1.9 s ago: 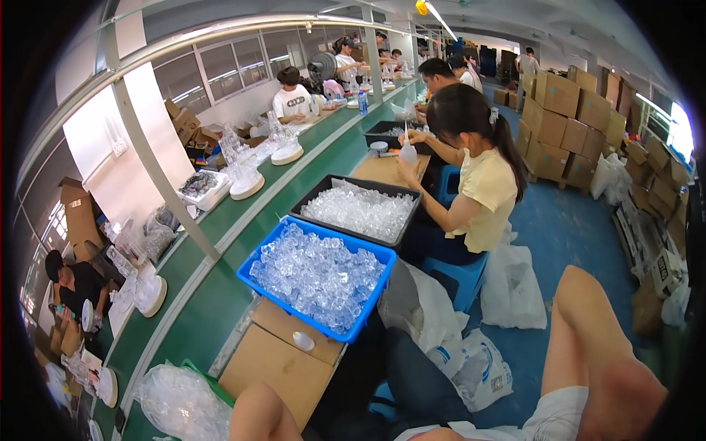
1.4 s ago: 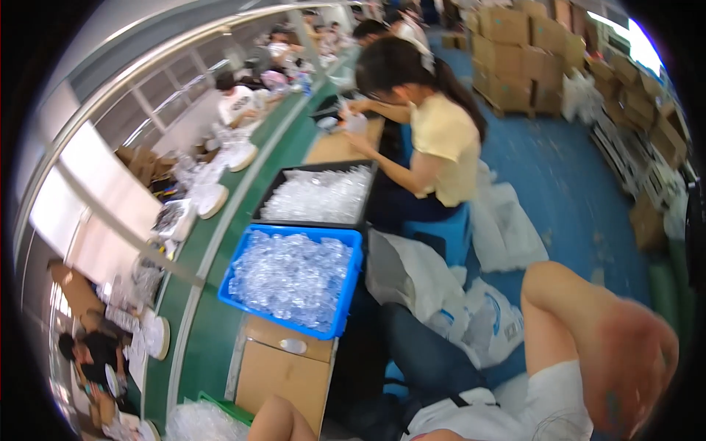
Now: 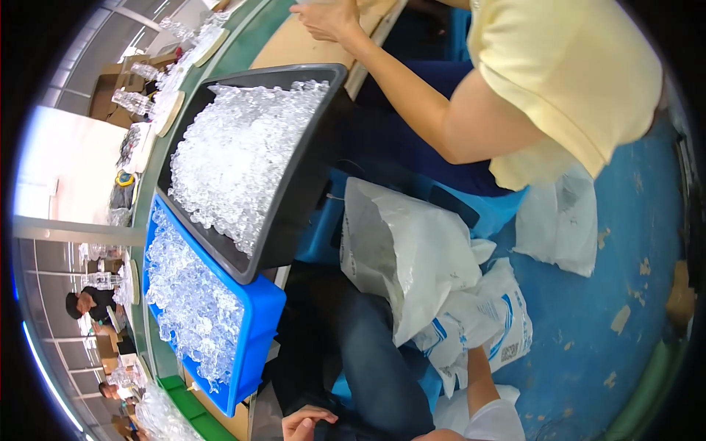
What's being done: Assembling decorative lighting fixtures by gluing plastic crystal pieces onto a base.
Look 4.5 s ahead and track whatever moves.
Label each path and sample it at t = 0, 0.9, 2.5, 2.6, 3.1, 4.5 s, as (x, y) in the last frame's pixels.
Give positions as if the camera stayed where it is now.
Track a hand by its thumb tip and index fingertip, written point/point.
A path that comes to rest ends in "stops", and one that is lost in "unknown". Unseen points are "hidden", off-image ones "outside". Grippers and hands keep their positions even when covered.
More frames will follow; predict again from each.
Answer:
white plastic bag with blue print: (481, 323) (451, 359) stops
left hand: (305, 419)/(324, 414) outside/(290, 438) unknown
right hand: (459, 317)/(467, 303) (479, 337)/(492, 317) (198, 385)/(165, 371) outside outside outside

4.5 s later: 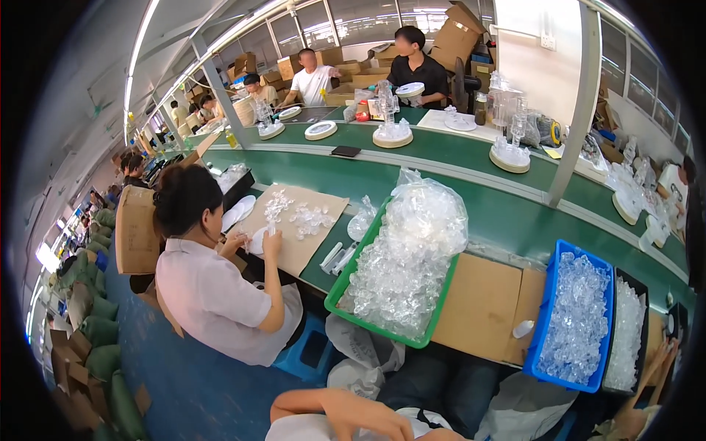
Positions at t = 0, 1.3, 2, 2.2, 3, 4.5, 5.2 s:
white round base with crystal cross: (371, 184) (371, 184) (371, 184) (371, 184) (494, 233) (494, 277) (484, 293)
clear crystal figurine: hidden hidden hidden hidden hidden (494, 308) (493, 293)
left hand: outside outside (336, 439)/outside (330, 425)/(346, 433) (369, 321)/(368, 310) (478, 306)/(481, 293) (473, 316)/(471, 298)
right hand: outside (504, 439)/(506, 429) (502, 367)/(502, 357) (507, 274)/(508, 272) (511, 222)/(515, 221) (490, 318)/(498, 305) (501, 298)/(499, 291)

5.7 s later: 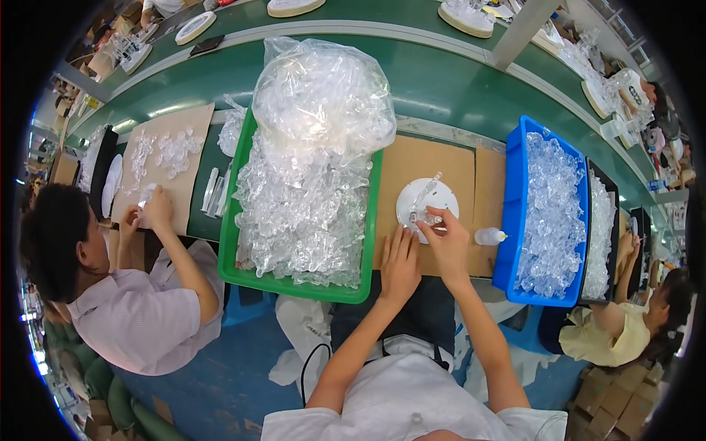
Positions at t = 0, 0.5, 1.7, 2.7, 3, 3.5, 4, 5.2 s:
small glue bottle: (489, 236) (489, 236) (489, 236) (489, 236) (489, 236) (489, 236) (489, 236) (475, 243)
small clear crystal piece: hidden hidden hidden (443, 220) (446, 228) (432, 227) (435, 229) (461, 220)
left hand: (413, 256)/(414, 234) (418, 257)/(419, 234) (410, 248)/(408, 229) (412, 253)/(411, 232) (414, 254)/(412, 232) (413, 254)/(415, 232) (419, 238)/(425, 230) (421, 238)/(428, 225)
right hand: (422, 224)/(430, 211) (418, 220)/(426, 208) (527, 230)/(530, 216) (437, 225)/(449, 210) (446, 236)/(452, 223) (452, 234)/(442, 230) (445, 237)/(440, 228) (464, 252)/(484, 239)

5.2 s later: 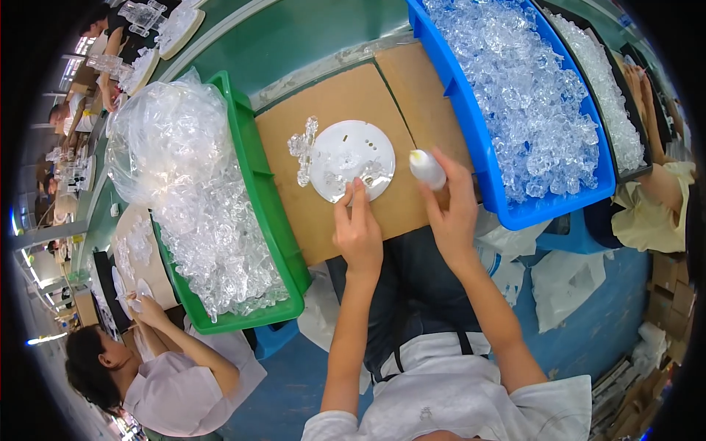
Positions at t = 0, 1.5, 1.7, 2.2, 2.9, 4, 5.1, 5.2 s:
white round base with crystal cross: (352, 161) (359, 160) (368, 153) (372, 150) (368, 148) (376, 144) stops
small glue bottle: (427, 169) (413, 214) (425, 198) (427, 217) (417, 214) (432, 195) stops
small clear crystal piece: (373, 173) (373, 173) (373, 173) (373, 173) (373, 173) (389, 145) stops
left hand: (365, 196)/(359, 178) (375, 197)/(368, 176) (395, 200)/(389, 172) (363, 207)/(378, 180) (358, 199)/(376, 165) (380, 142)/(384, 135) stops
right hand: (423, 186)/(438, 157) (413, 226)/(419, 200) (423, 212)/(430, 186) (422, 230)/(429, 204) (411, 228)/(420, 203) (422, 206)/(429, 183) stops

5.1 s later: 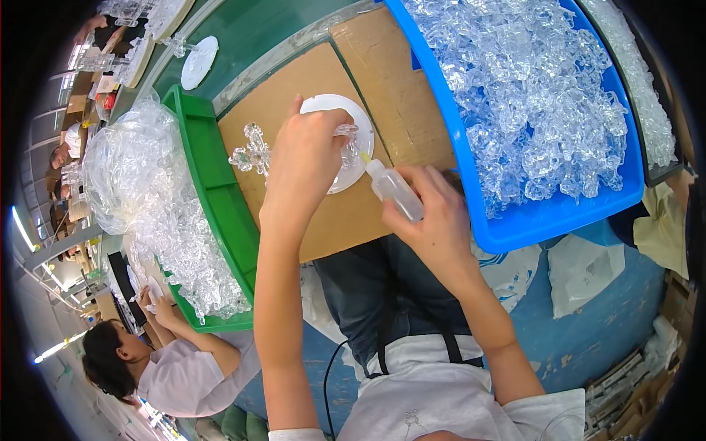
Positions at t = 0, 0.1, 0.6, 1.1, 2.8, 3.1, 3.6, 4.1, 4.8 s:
white round base with crystal cross: (339, 141) (341, 141) (341, 142) (314, 151) (315, 144) (315, 145) (315, 142) (315, 154) outside
small glue bottle: (395, 191) (398, 195) (400, 210) (376, 232) (376, 214) (399, 142) (382, 148) stops
left hand: (342, 134)/(350, 123) (343, 134)/(352, 124) (337, 136)/(350, 124) (318, 191)/(301, 166) (313, 175)/(301, 155) (322, 172)/(306, 150) (326, 172)/(311, 149) (326, 207)/(318, 193) (323, 218)/(316, 206)
right hand: (391, 200)/(399, 174) (393, 205)/(402, 177) (396, 217)/(405, 189) (380, 239)/(387, 211) (383, 226)/(387, 196) (398, 157)/(422, 122) (413, 237)/(433, 186) (279, 137)/(276, 114) unknown

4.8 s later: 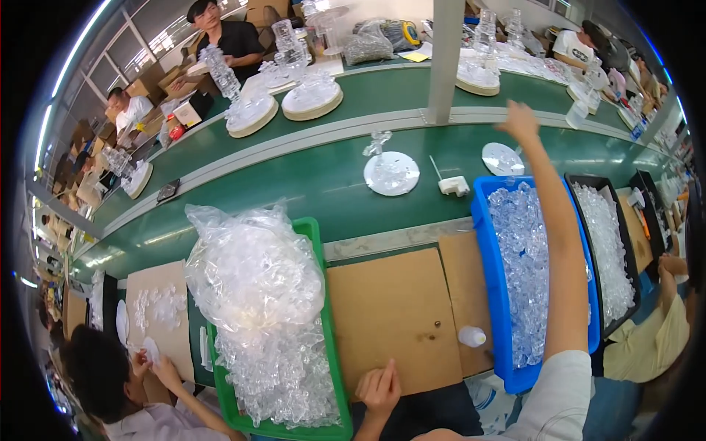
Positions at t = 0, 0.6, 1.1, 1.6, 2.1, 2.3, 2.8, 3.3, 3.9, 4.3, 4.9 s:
white round base with crystal cross: (502, 159) (423, 240) (399, 327) (399, 327) (412, 337) (412, 336) (420, 334) (418, 334) (415, 333) (413, 332) (412, 338)
clear crystal figurine: hidden hidden hidden (444, 336) (428, 334) (428, 339) (432, 334) (420, 336) (415, 338) (414, 337) (406, 341)
left hand: (393, 366)/(396, 359) (419, 403)/(423, 397) (286, 371)/(275, 366) (403, 359)/(387, 338) (426, 372)/(413, 356) (428, 379)/(419, 363) (430, 380)/(424, 365) (426, 382)/(424, 366) (425, 382)/(423, 367) (425, 379)/(422, 367) (425, 378)/(414, 359)
right hand: (506, 129)/(514, 107) (461, 190)/(458, 173) (443, 326)/(423, 296) (438, 353)/(435, 335) (415, 349)/(418, 333) (419, 352)/(421, 334) (424, 345)/(430, 327) (414, 349)/(412, 330) (409, 349)/(406, 332) (407, 346)/(405, 331) (494, 345)/(492, 333)

